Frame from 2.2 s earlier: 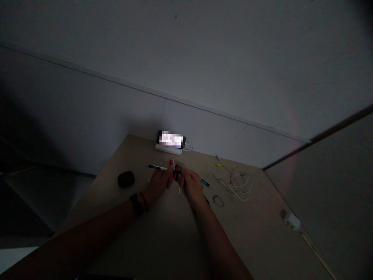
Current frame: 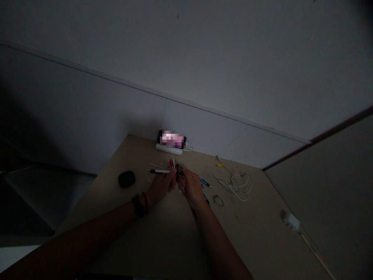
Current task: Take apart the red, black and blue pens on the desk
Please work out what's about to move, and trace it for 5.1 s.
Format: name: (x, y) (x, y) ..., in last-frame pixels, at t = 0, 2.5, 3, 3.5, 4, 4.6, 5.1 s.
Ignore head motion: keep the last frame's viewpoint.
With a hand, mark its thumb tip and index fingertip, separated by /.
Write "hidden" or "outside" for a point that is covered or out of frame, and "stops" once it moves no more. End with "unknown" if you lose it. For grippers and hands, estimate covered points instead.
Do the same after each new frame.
white and black pen: (163, 172) (164, 167) (165, 163) stops
left hand: (175, 168)/(173, 187) (179, 168)/(176, 172) (177, 162)/(175, 168) (178, 166)/(171, 169) stops

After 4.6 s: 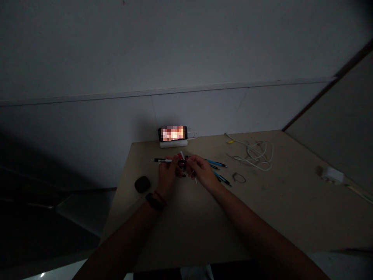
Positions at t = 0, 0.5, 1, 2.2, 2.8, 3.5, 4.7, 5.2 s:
black pen end piece: (182, 163) (183, 164) (184, 164) (184, 164) (183, 164) (174, 158) (181, 162) (182, 162)
left hand: (179, 155)/(179, 164) (179, 155)/(180, 165) (180, 155)/(178, 166) (181, 156)/(179, 171) (180, 155)/(177, 169) (169, 151)/(171, 164) (178, 153)/(176, 166) (178, 154)/(177, 166)
right hand: (187, 159)/(188, 167) (186, 159)/(188, 174) (187, 159)/(188, 172) (187, 158)/(190, 173) (188, 157)/(191, 175) (183, 165)/(182, 163) (186, 160)/(187, 168) (186, 160)/(187, 167)

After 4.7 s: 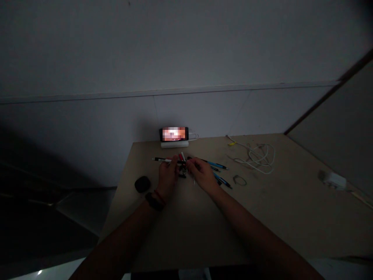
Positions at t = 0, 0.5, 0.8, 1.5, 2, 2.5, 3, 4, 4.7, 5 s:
white and black pen: (168, 160) (168, 161) (168, 160) (167, 160) (168, 160) (172, 160) (174, 157) (179, 159) (173, 155) (173, 156)
left hand: (179, 154)/(177, 167) (179, 155)/(177, 167) (179, 155)/(177, 166) (177, 155)/(176, 166) (176, 154)/(176, 166) (183, 157)/(181, 167) (179, 155)/(180, 154) (183, 158)/(183, 159) (179, 155)/(177, 157) (179, 155)/(177, 158)
right hand: (187, 161)/(188, 169) (187, 161)/(187, 168) (186, 162)/(187, 167) (184, 165)/(186, 166) (185, 165)/(186, 168) (185, 164)/(184, 173) (184, 164)/(184, 172) (182, 169)/(181, 169) (188, 159)/(184, 167) (185, 164)/(184, 165)

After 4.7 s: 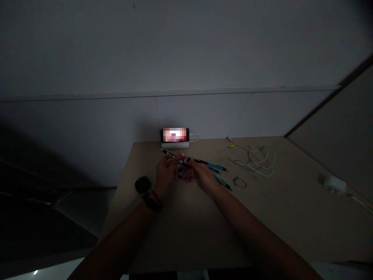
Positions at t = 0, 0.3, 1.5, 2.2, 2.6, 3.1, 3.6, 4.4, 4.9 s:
black pen end piece: (185, 163) (185, 162) (184, 168) (184, 164) (184, 165) (185, 165) (188, 164) (194, 161) (196, 161)
right hand: (189, 160)/(184, 168) (186, 165)/(185, 166) (185, 165)/(178, 170) (184, 166)/(183, 169) (184, 167)/(183, 170) (185, 164)/(184, 172) (187, 163)/(187, 163) (189, 162)/(189, 162) (191, 160)/(192, 161)

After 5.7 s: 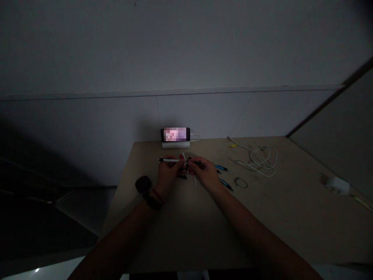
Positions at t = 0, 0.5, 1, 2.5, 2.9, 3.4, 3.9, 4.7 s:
black pen end piece: (195, 163) (200, 161) (196, 162) (189, 173) stops
left hand: (185, 160)/(177, 160) (180, 157)/(172, 158) (181, 157)/(172, 158) (178, 156)/(171, 158) (179, 157)/(171, 158) (180, 157)/(172, 158) (182, 157)/(174, 158) (184, 159)/(175, 159)
right hand: (188, 162)/(188, 163) (191, 160)/(194, 161) (190, 161)/(189, 159) (185, 176)/(182, 174) (184, 175)/(179, 175) (185, 177)/(179, 177) (186, 165)/(184, 166) (191, 160)/(190, 162)

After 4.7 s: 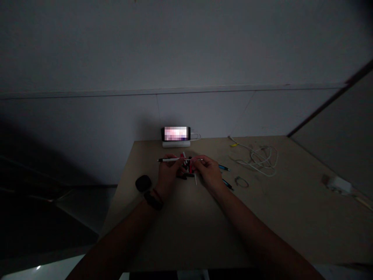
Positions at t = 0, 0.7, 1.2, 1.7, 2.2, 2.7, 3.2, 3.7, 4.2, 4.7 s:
white and black pen: (171, 159) (164, 157) (171, 159) (165, 158) (170, 160) (174, 162) (185, 168) (186, 166) (193, 160) (195, 161)
thin white ink refill: (194, 159) (191, 165) (193, 159) (197, 159) (189, 177) (189, 177) hidden hidden hidden hidden
left hand: (185, 158)/(176, 158) (177, 153)/(170, 156) (185, 158)/(176, 158) (177, 154)/(170, 157) (183, 157)/(175, 158) (186, 160)/(180, 161) (191, 171)/(192, 169) (191, 168)/(193, 172) stops
right hand: (192, 159)/(191, 161) (187, 165)/(186, 166) (194, 157)/(189, 159) (195, 157)/(192, 159) (187, 167)/(184, 167) (188, 164)/(185, 165) (181, 174)/(180, 165) (188, 165)/(186, 164) (195, 159)/(197, 149) (198, 157)/(200, 148)

